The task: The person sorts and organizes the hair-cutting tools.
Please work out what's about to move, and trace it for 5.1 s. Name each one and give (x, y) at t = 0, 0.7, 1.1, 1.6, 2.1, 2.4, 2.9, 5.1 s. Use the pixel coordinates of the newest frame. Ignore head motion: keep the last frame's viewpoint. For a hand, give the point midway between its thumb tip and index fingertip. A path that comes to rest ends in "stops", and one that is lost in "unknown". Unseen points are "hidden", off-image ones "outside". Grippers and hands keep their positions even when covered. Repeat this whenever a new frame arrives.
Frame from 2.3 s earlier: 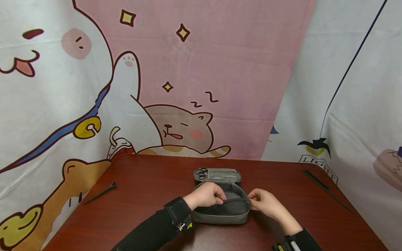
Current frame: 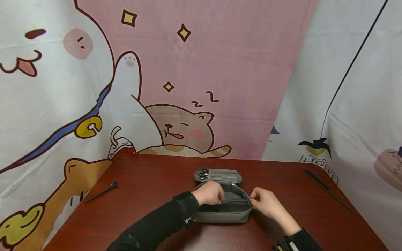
left hand: (224, 204) (224, 204) (222, 204) (224, 203) (221, 210) (217, 213) (211, 219) (208, 219)
right hand: (254, 202) (255, 202) (254, 202) (255, 196) (273, 191) (292, 187) (320, 188) unknown

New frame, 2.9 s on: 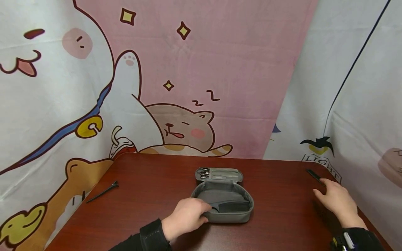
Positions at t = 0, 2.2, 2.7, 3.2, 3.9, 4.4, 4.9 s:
black rat-tail comb: (318, 178) hidden hidden hidden (281, 172) (265, 170) (249, 169)
left hand: (212, 218) (209, 219) (209, 219) (209, 219) (209, 218) (209, 218) (220, 202)

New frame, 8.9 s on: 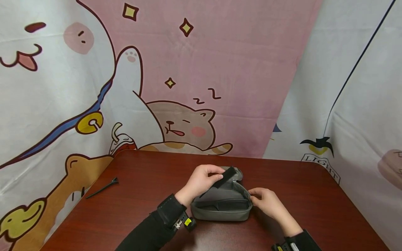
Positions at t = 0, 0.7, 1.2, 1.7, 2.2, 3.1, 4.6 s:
black rat-tail comb: (217, 184) (218, 191) (220, 195) (224, 199) (227, 202) (222, 202) (222, 202)
left hand: (227, 176) (231, 187) (234, 191) (232, 196) (232, 199) (230, 194) (180, 173)

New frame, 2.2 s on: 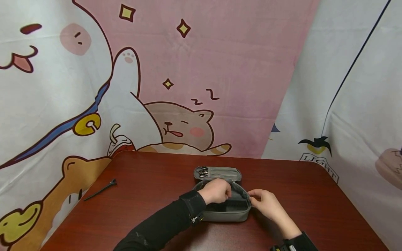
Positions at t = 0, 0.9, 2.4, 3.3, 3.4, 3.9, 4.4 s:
left hand: (230, 200) (228, 194) (178, 174) (119, 178) (116, 180) (106, 188) (101, 196)

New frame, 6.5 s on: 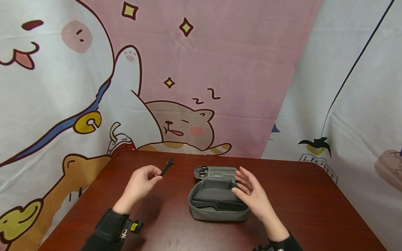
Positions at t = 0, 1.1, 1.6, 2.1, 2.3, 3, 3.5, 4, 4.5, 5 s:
long black hair clip: (163, 173) (210, 182) (216, 189) (218, 189) (220, 189) (225, 186) (224, 184) (221, 185) (215, 184) (214, 188)
left hand: (162, 178) (209, 189) (215, 195) (216, 194) (211, 189) (196, 186) (196, 190) (195, 193) stops
right hand: (239, 179) (221, 183) (222, 186) (225, 184) (228, 184) (231, 181) (225, 179) (219, 183) (216, 185) (217, 189)

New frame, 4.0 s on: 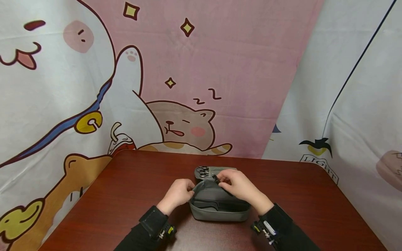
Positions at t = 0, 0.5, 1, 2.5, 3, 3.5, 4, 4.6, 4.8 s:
long black hair clip: (222, 185) (216, 185) (215, 188) (222, 194) stops
left hand: (196, 193) (196, 193) (196, 193) (196, 193) (195, 177) (195, 172) (198, 175) stops
right hand: (220, 183) (217, 185) (217, 189) (228, 179) (241, 173) (246, 171) (243, 174) stops

